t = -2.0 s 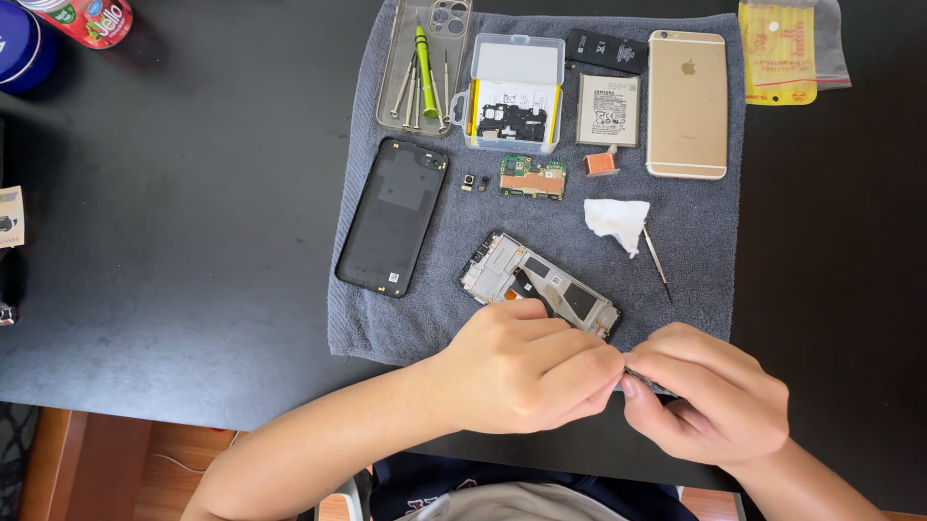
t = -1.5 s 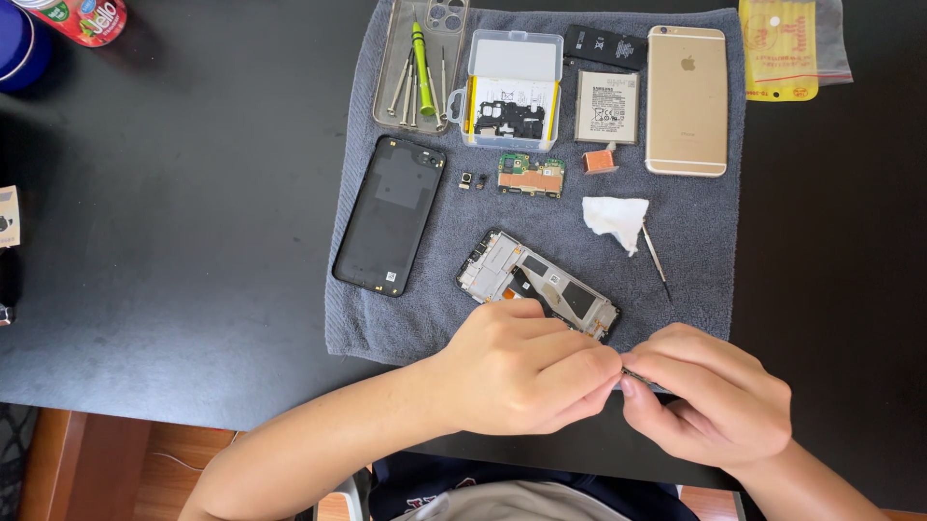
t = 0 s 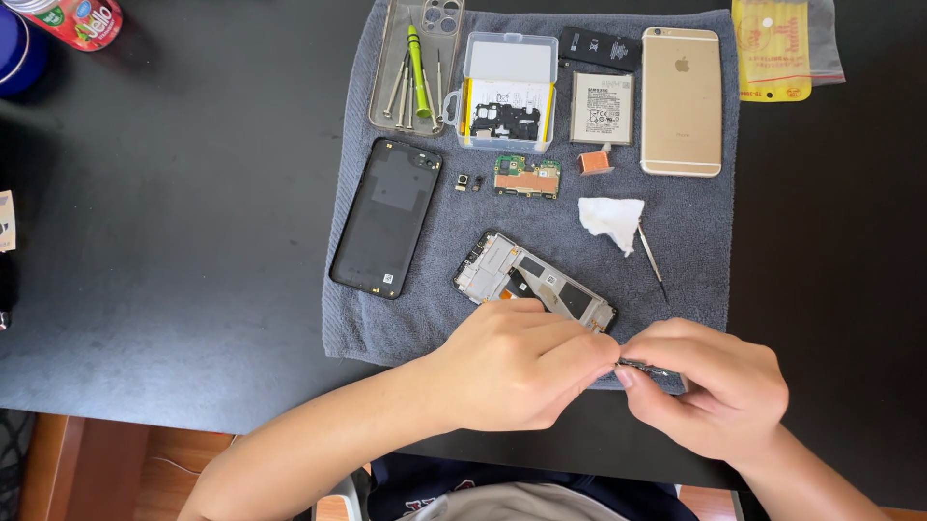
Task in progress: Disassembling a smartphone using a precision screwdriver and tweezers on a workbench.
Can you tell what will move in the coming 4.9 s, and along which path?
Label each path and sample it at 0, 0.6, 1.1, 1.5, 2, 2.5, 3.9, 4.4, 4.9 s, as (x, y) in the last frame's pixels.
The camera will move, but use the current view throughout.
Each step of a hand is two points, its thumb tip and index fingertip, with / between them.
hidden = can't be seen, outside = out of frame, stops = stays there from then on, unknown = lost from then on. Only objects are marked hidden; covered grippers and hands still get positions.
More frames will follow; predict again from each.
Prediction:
small narrow circuit board: (646, 368) (640, 375) (661, 375) (657, 373) (654, 375) (666, 376) (648, 379) (641, 379) (642, 385)
left hand: (597, 353)/(598, 359) (607, 368)/(599, 363) (612, 428)/(607, 430) (615, 442)/(606, 439) (614, 439)/(605, 436) (606, 378)/(605, 379) (607, 369)/(601, 369) (603, 364)/(598, 368) (600, 362)/(599, 370)
right hand: (623, 364)/(624, 361) (626, 369)/(625, 358) (646, 362)/(654, 355) (642, 359)/(649, 350) (639, 359)/(645, 350) (648, 380)/(651, 360) (627, 378)/(627, 362) stops

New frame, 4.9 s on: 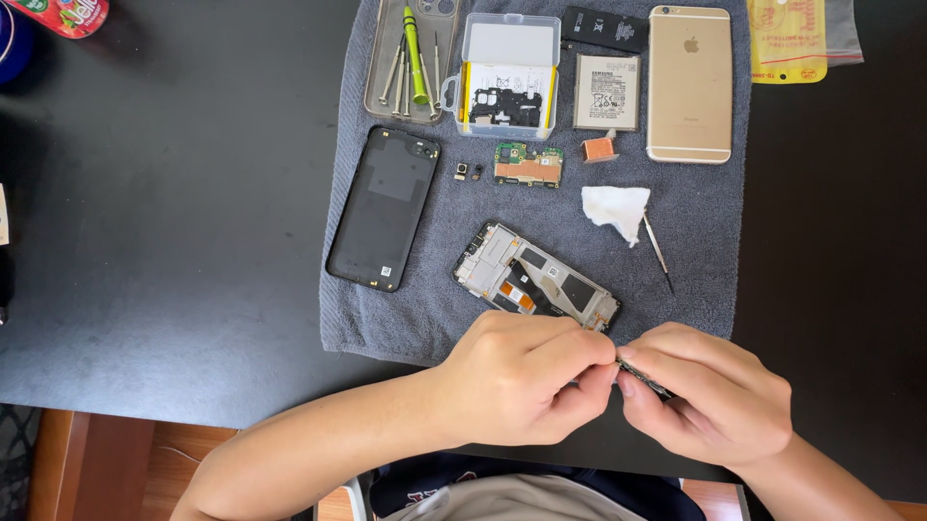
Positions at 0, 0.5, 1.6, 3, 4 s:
small narrow circuit board: (646, 381) (647, 381) (643, 387) (611, 387) (657, 300)
left hand: (602, 357)/(601, 365) (605, 363)/(603, 373) (606, 364)/(580, 376) (578, 282)/(578, 273) (533, 375)/(537, 370)
right hand: (627, 372)/(626, 354) (627, 377)/(629, 359) (627, 379)/(625, 363) (608, 400)/(589, 398) (651, 310)/(644, 297)

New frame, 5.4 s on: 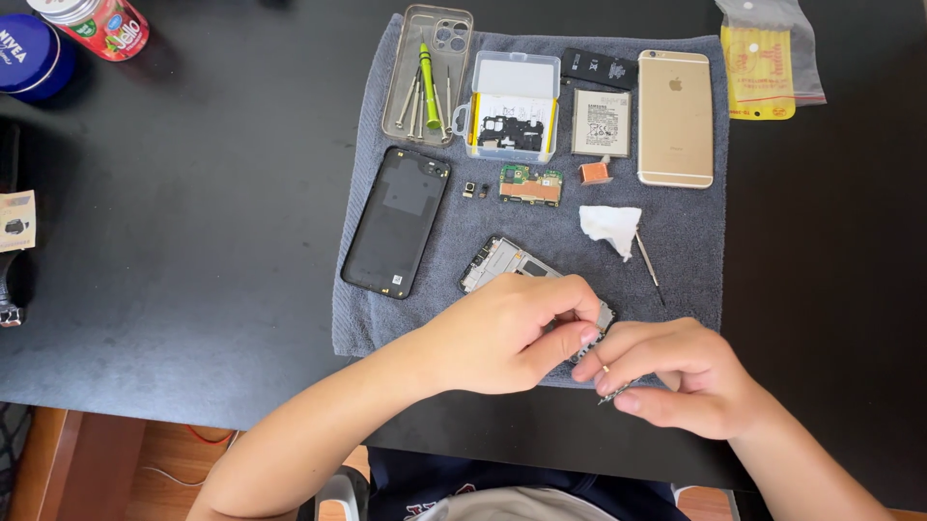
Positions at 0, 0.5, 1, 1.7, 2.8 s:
small narrow circuit board: (618, 386) (624, 384) (636, 358) stops
left hand: (588, 329)/(578, 335) (597, 358)/(593, 363) (590, 362)/(587, 365) (590, 354)/(586, 356) (586, 350)/(584, 354)
right hand: (619, 399)/(601, 394) (624, 393)/(604, 386) (629, 364)/(616, 360) (622, 360)/(611, 355) (613, 358)/(608, 355)

